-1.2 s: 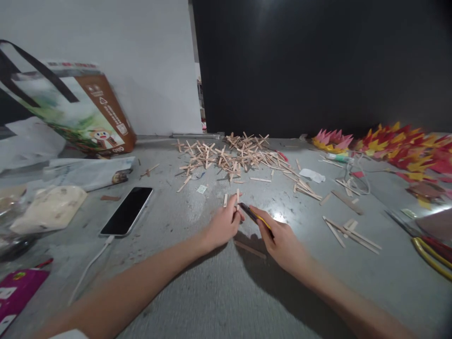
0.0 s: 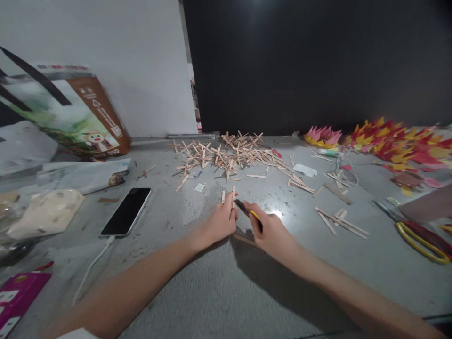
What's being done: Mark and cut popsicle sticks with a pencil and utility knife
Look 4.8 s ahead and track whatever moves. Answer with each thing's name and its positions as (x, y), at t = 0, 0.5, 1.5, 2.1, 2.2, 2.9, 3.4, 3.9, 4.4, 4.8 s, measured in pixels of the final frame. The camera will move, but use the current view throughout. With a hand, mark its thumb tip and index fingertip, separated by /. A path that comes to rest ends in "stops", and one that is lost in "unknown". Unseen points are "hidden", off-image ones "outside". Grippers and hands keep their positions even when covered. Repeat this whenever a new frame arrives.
right hand: (254, 217)/(244, 207) (253, 218)/(243, 206) (251, 217)/(241, 204) (251, 216)/(241, 204) (252, 213)/(241, 205) (254, 209)/(242, 205) (253, 209)/(241, 205) (253, 212)/(242, 205) (252, 214)/(241, 205) (253, 208)/(240, 205)

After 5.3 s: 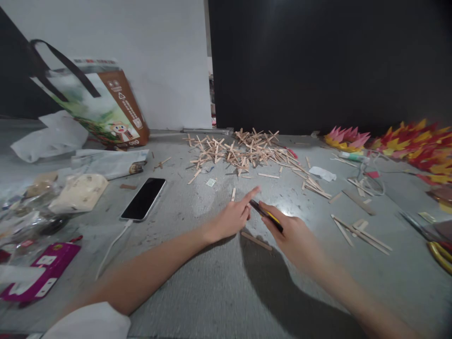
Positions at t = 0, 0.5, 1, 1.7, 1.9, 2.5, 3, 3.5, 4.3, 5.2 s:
yellow and black utility knife: (266, 216) (273, 220) (319, 217) (273, 206) (271, 207) (271, 206) (267, 205) (260, 204) (277, 206) (274, 205)
pencil-marked popsicle stick: (249, 194) (253, 194) (258, 194) (259, 209) (258, 209) (259, 209) (258, 209) (258, 209) (254, 192) (253, 196)
left hand: (249, 209)/(257, 190) (246, 199)/(251, 184) (251, 204)/(247, 208) (250, 208)/(251, 209) (249, 207)/(251, 209) (249, 207)/(251, 209) (249, 207)/(250, 210) (250, 207)/(249, 209) (261, 204)/(256, 187) (258, 205)/(259, 194)
right hand: (268, 218)/(258, 205) (280, 229)/(272, 205) (317, 220)/(309, 199) (275, 207)/(261, 202) (274, 208)/(259, 203) (274, 206)/(259, 202) (276, 205)/(258, 202) (275, 203)/(259, 205) (278, 211)/(269, 198) (274, 209)/(263, 205)

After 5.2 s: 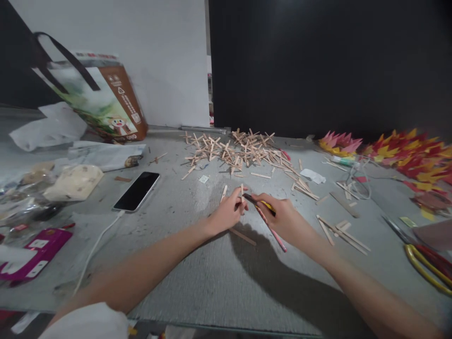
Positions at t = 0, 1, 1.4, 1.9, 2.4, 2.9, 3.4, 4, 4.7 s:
yellow and black utility knife: (260, 202) (257, 200) (257, 198) (256, 202) (258, 207) (261, 211) (283, 212) (277, 203) (265, 207)
pencil-marked popsicle stick: (242, 194) (240, 193) (241, 193) (240, 191) (242, 191) (245, 190) (247, 190) (247, 208) (245, 211)
left hand: (245, 203)/(248, 192) (247, 200)/(246, 190) (247, 200)/(247, 189) (247, 199)/(247, 189) (243, 201)/(249, 183) (243, 200)/(248, 184) (256, 201)/(251, 190) (251, 222)/(242, 216) (250, 221)/(252, 206)
right hand: (259, 206)/(250, 203) (255, 202)/(246, 202) (254, 202)/(246, 201) (255, 204)/(247, 199) (256, 210)/(248, 200) (266, 217)/(254, 203) (281, 216)/(272, 201) (275, 206)/(262, 198) (265, 211)/(253, 204)

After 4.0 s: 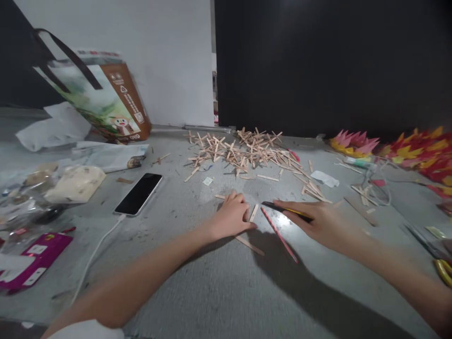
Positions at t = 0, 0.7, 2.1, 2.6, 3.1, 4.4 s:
yellow and black utility knife: (288, 211) (274, 213) (260, 210) (257, 211) (257, 210) (278, 209)
left hand: (258, 229)/(249, 222) (258, 228)/(259, 211) (257, 228)/(257, 211) (257, 226)/(256, 211) (256, 227)/(256, 210) (256, 218)/(246, 217)
right hand: (286, 214)/(271, 204) (274, 218)/(261, 209) (269, 213)/(258, 213) (266, 210)/(263, 215) (270, 211)/(264, 215) (278, 210)/(264, 208)

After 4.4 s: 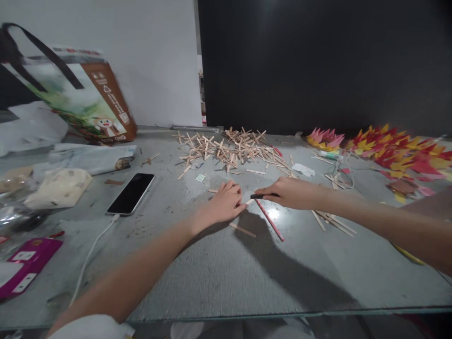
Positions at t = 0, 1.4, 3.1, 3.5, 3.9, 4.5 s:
yellow and black utility knife: (265, 196) (257, 200) (248, 201) (251, 200) (263, 205) (268, 196)
left hand: (247, 206)/(238, 207) (247, 212)/(246, 204) (246, 211)/(245, 202) (247, 212)/(245, 202) (247, 212)/(248, 193) (249, 211)/(249, 190)
right hand: (265, 196)/(254, 196) (262, 202)/(249, 199) (264, 203)/(252, 206) (260, 205)/(262, 210) (256, 206)/(253, 209) (265, 199)/(262, 186)

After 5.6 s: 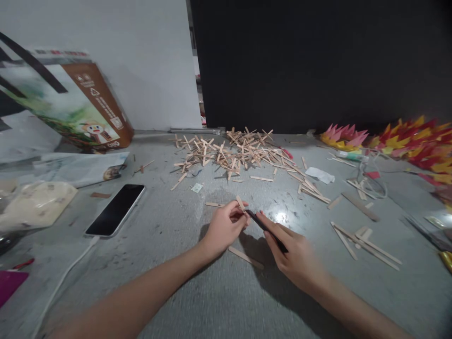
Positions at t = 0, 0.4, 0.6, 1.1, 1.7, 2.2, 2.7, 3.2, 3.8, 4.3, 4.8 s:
left hand: (249, 216)/(249, 208) (248, 216)/(249, 209) (248, 217)/(249, 209) (246, 217)/(250, 209) (246, 217)/(249, 216) (242, 219)/(249, 211) (248, 218)/(250, 209) (249, 217)/(250, 209) (247, 217)/(249, 213) (246, 217)/(247, 219) (247, 218)/(250, 213)

